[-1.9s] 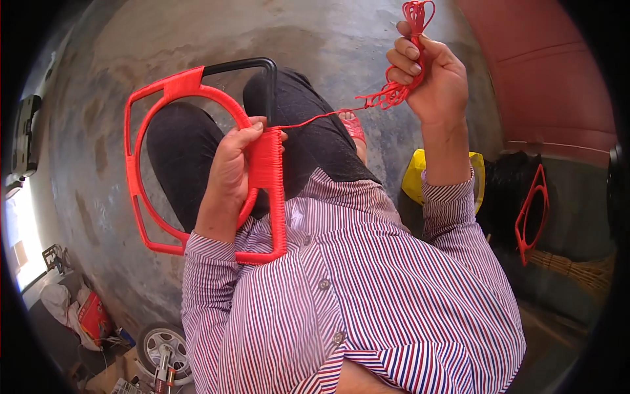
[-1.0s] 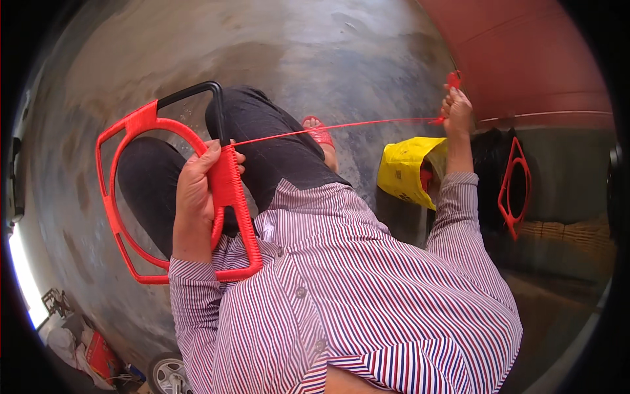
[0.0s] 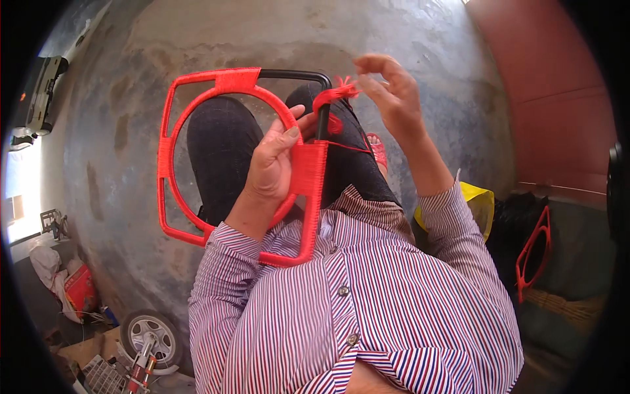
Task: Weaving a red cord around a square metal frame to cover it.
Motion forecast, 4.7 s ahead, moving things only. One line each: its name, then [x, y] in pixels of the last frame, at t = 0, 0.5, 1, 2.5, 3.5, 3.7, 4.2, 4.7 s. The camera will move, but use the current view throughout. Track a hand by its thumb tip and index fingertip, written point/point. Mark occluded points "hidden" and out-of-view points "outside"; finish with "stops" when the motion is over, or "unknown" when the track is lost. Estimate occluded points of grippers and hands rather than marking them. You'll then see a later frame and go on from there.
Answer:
bundle of red cord: [331, 101] [331, 105] [514, 155] [381, 134] [369, 125] [370, 129] [363, 132] [365, 134]
left hand: [296, 127]/[305, 108] [302, 127]/[319, 124] [314, 131]/[319, 137] [360, 161]/[345, 131] [340, 150]/[338, 146] [340, 151]/[338, 146] [337, 151]/[334, 147] [350, 157]/[343, 141]
right hand: [354, 86]/[351, 66] [354, 125]/[358, 124] [542, 135]/[525, 132] [403, 99]/[389, 99] [366, 134]/[360, 120] [368, 136]/[360, 123] [367, 132]/[361, 124] [360, 139]/[356, 128]

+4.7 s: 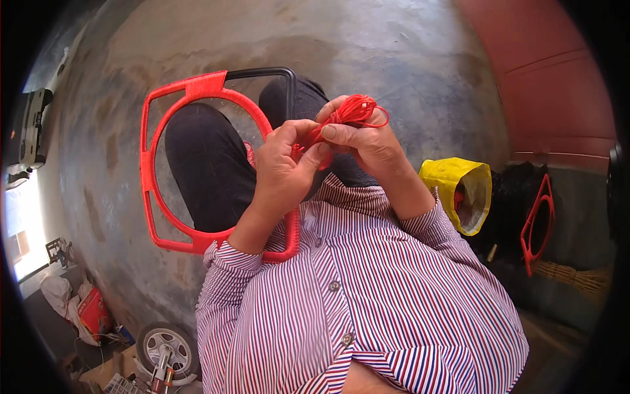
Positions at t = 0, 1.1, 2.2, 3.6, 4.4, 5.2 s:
bundle of red cord: [337, 120] [329, 127] [351, 120] [312, 140] [298, 91] [372, 124]
left hand: [325, 146]/[316, 131] [322, 140]/[316, 131] [289, 135]/[285, 124] [278, 127]/[281, 131] [285, 128]/[287, 132] [283, 126]/[284, 128]
right hand: [329, 126]/[325, 116] [329, 131]/[320, 117] [364, 101]/[349, 99] [320, 147]/[308, 121] [312, 85]/[309, 80] [361, 118]/[357, 121]

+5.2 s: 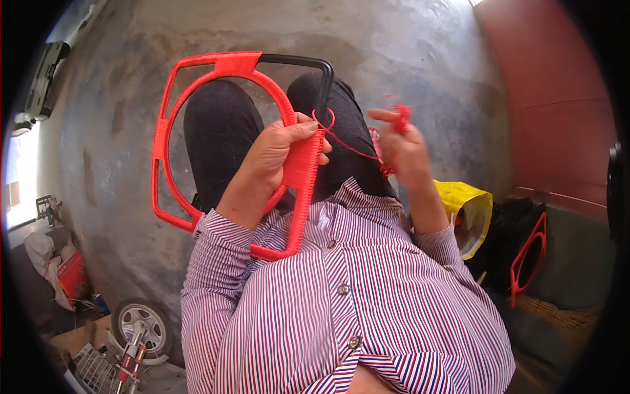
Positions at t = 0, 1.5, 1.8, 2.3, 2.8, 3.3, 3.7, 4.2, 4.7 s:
bundle of red cord: [397, 135] [328, 88] [329, 88] [426, 155] [358, 125] [388, 150] [437, 118] [329, 100] [335, 77]
left hand: [311, 121]/[311, 123] [292, 114]/[291, 90] [289, 110]/[311, 98] [313, 120]/[318, 126] [312, 120]/[315, 124] stops
right hand: [387, 127]/[382, 129] [326, 78]/[324, 66] [341, 113]/[351, 105] [451, 140]/[446, 136] [353, 127]/[351, 121] [376, 167]/[376, 155] [430, 108]/[427, 96] [337, 116]/[336, 79] [330, 80]/[330, 72]

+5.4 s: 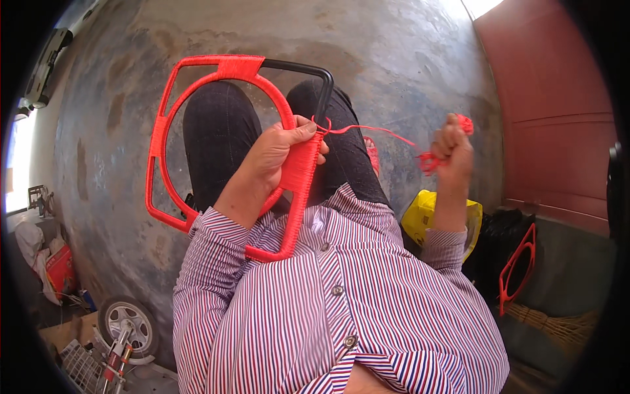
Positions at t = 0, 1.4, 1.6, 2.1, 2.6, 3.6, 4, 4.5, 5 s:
bundle of red cord: [446, 145] [356, 85] [305, 91] [320, 97] [414, 160] [366, 138] [424, 129] [433, 136] [309, 97]
left hand: [311, 122]/[311, 126] [294, 123]/[294, 112] [287, 119]/[276, 96] [298, 118]/[312, 98] [313, 127]/[319, 132] [313, 134]/[310, 128] [306, 119]/[313, 128] [310, 121]/[313, 128] [311, 124]/[313, 129]
right hand: [456, 123]/[447, 124] [363, 97]/[356, 83] [324, 94]/[321, 87] [337, 118]/[346, 112] [436, 162]/[430, 156] [357, 147]/[354, 136] [428, 118]/[423, 116] [437, 135]/[423, 129] [325, 111]/[328, 75]

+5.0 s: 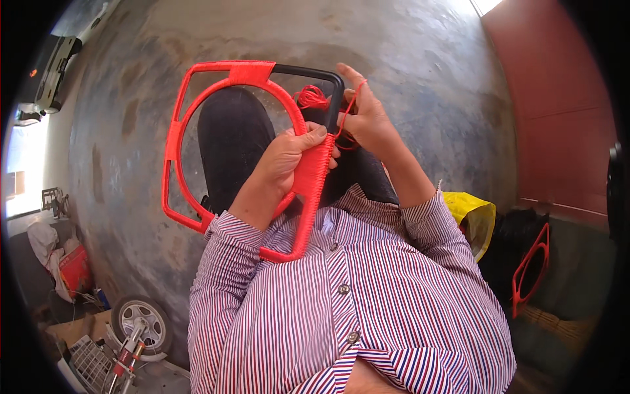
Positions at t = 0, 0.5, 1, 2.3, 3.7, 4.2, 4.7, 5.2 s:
bundle of red cord: [318, 100] [344, 93] [460, 140] [375, 94] [328, 97] stops
left hand: [320, 127]/[323, 132] [321, 126]/[323, 132] [320, 124]/[323, 131] [304, 127]/[306, 117] [301, 125]/[312, 102] [304, 129]/[315, 109] [301, 125]/[317, 108] [302, 123]/[326, 115]
right hand: [334, 113]/[335, 78] [352, 100]/[349, 84] [472, 116]/[463, 116] [374, 90]/[366, 79] unknown

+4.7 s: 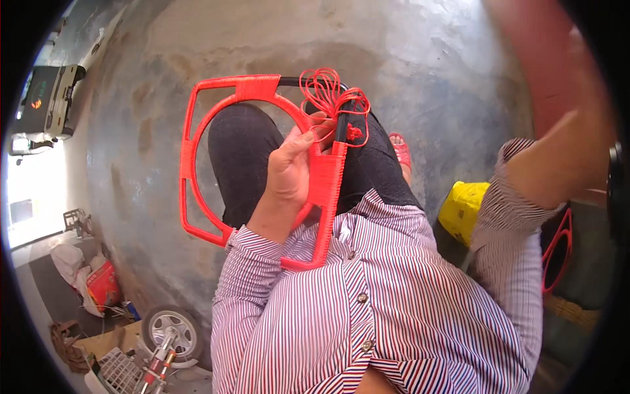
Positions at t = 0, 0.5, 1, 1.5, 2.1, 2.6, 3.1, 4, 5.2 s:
bundle of red cord: [333, 103] [335, 102] [457, 174] [363, 155] [394, 156] [536, 147] [353, 158] [334, 139] [389, 142]
left hand: [310, 133]/[326, 113] [312, 131]/[337, 120] [339, 140]/[342, 141] [333, 151]/[334, 147] [335, 148]/[333, 148] [326, 133]/[335, 139] [310, 132]/[331, 132] [315, 138]/[316, 121] [334, 140]/[341, 148]

